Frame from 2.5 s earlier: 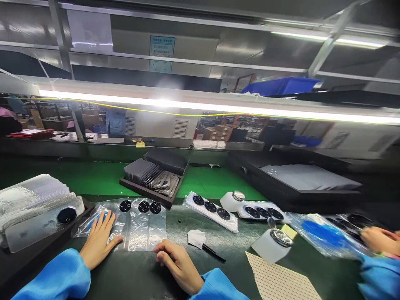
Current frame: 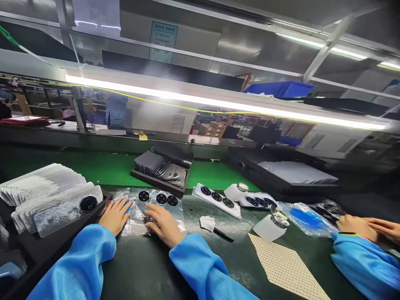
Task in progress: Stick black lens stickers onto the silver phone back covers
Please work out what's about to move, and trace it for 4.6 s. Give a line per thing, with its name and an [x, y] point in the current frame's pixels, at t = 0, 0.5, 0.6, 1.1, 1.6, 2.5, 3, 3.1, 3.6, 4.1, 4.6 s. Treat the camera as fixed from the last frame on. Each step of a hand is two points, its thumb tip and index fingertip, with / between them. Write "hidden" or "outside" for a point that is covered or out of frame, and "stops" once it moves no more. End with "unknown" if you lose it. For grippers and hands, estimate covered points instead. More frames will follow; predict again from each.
round black lens sticker: [144, 197] [143, 196] [143, 196] [142, 197] [144, 193] [174, 213] stops
clear plastic backing film: [132, 213] [132, 213] [132, 213] [132, 213] [132, 213] [132, 213] [138, 211] [137, 211] [135, 212] [144, 212] [151, 215]
narrow clear sheet with black lens stickers: [167, 213] [167, 213] [167, 213] [167, 213] [167, 213] [167, 213] [160, 215] [160, 215] [157, 215] [162, 217] [164, 218]
small blue plastic tool: [122, 203] [122, 203] [122, 203] [122, 203] [122, 203] hidden hidden hidden [132, 205] hidden hidden
left hand: [127, 213]/[131, 202] [127, 214]/[132, 203] [127, 214]/[132, 203] [132, 210]/[137, 197] [137, 206]/[136, 195] [142, 199]/[138, 190] [147, 192]/[144, 188] [147, 192]/[145, 188] [146, 190]/[143, 188] [155, 186]/[153, 182] [163, 185]/[161, 182]
right hand: [147, 222]/[144, 211] [143, 194]/[145, 190] [143, 194]/[145, 190] [141, 197]/[142, 191] [146, 194]/[143, 187] [174, 215]/[171, 203] [161, 195]/[161, 190] [162, 195]/[161, 190] [161, 192]/[161, 188] [164, 193]/[165, 190] [166, 195]/[167, 192]

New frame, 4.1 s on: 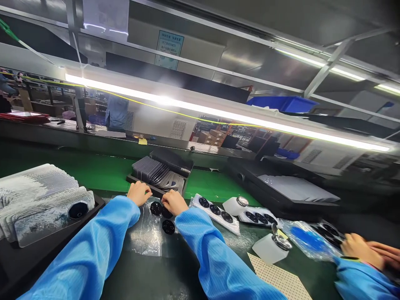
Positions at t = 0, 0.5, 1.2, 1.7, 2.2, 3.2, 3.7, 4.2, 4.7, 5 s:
round black lens sticker: [168, 227] [168, 227] [167, 219] [154, 214] [158, 217] [162, 224] [162, 224] [163, 225] [164, 229] [160, 223]
clear plastic backing film: [138, 225] [144, 228] [135, 224] [132, 222] [131, 230] [99, 289] [108, 292] [109, 295] [109, 298] [111, 298]
narrow clear sheet with black lens stickers: [156, 229] [158, 231] [157, 222] [158, 215] [162, 210] [150, 222] stops
small blue plastic tool: hidden hidden hidden [121, 228] [124, 227] outside [62, 297] [47, 296] [43, 299] outside
left hand: [152, 194]/[149, 190] [160, 193]/[158, 190] [146, 196]/[144, 196] [137, 198]/[135, 196] [134, 223]/[129, 219] outside/[82, 299] outside outside outside outside
right hand: [160, 203]/[161, 199] [162, 205]/[163, 201] [164, 201]/[164, 197] [165, 195]/[165, 192] [166, 194]/[166, 191] [149, 196]/[149, 192] [167, 235]/[162, 220] [161, 227]/[161, 218] [161, 222]/[161, 220] [159, 216]/[160, 216]

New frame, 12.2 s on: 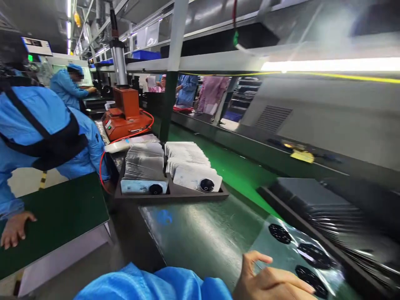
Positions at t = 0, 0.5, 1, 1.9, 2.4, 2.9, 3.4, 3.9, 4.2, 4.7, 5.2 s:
narrow clear sheet with black lens stickers: [294, 262] [294, 262] [294, 262] [294, 262] [294, 262] [302, 246] [330, 277] outside stops
clear sheet of six black lens stickers: hidden hidden outside outside [263, 256] [248, 209] [258, 220] [255, 220] [251, 219] [249, 221] [249, 224]

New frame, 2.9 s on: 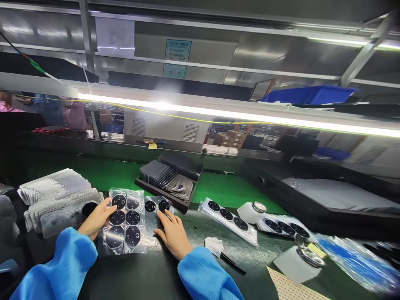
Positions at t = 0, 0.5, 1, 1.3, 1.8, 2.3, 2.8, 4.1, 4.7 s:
narrow clear sheet with black lens stickers: [156, 220] [165, 231] [165, 215] stops
clear sheet of six black lens stickers: [124, 221] [134, 223] [134, 223] [134, 224] [133, 227] [136, 228] [139, 227] [142, 227] [144, 225]
left hand: [122, 206]/[120, 198] [133, 208]/[131, 206] [132, 201]/[133, 200] [127, 194]/[130, 195] [129, 193]/[130, 194] [131, 192]/[131, 191] [133, 196]/[130, 192] [145, 201]/[145, 195] [145, 203]/[146, 199]
right hand: [157, 230]/[156, 214] [173, 239]/[168, 221] [147, 216]/[146, 210] [135, 197]/[137, 198] [129, 192]/[128, 195] [133, 203]/[132, 207] [141, 213]/[140, 218] unknown

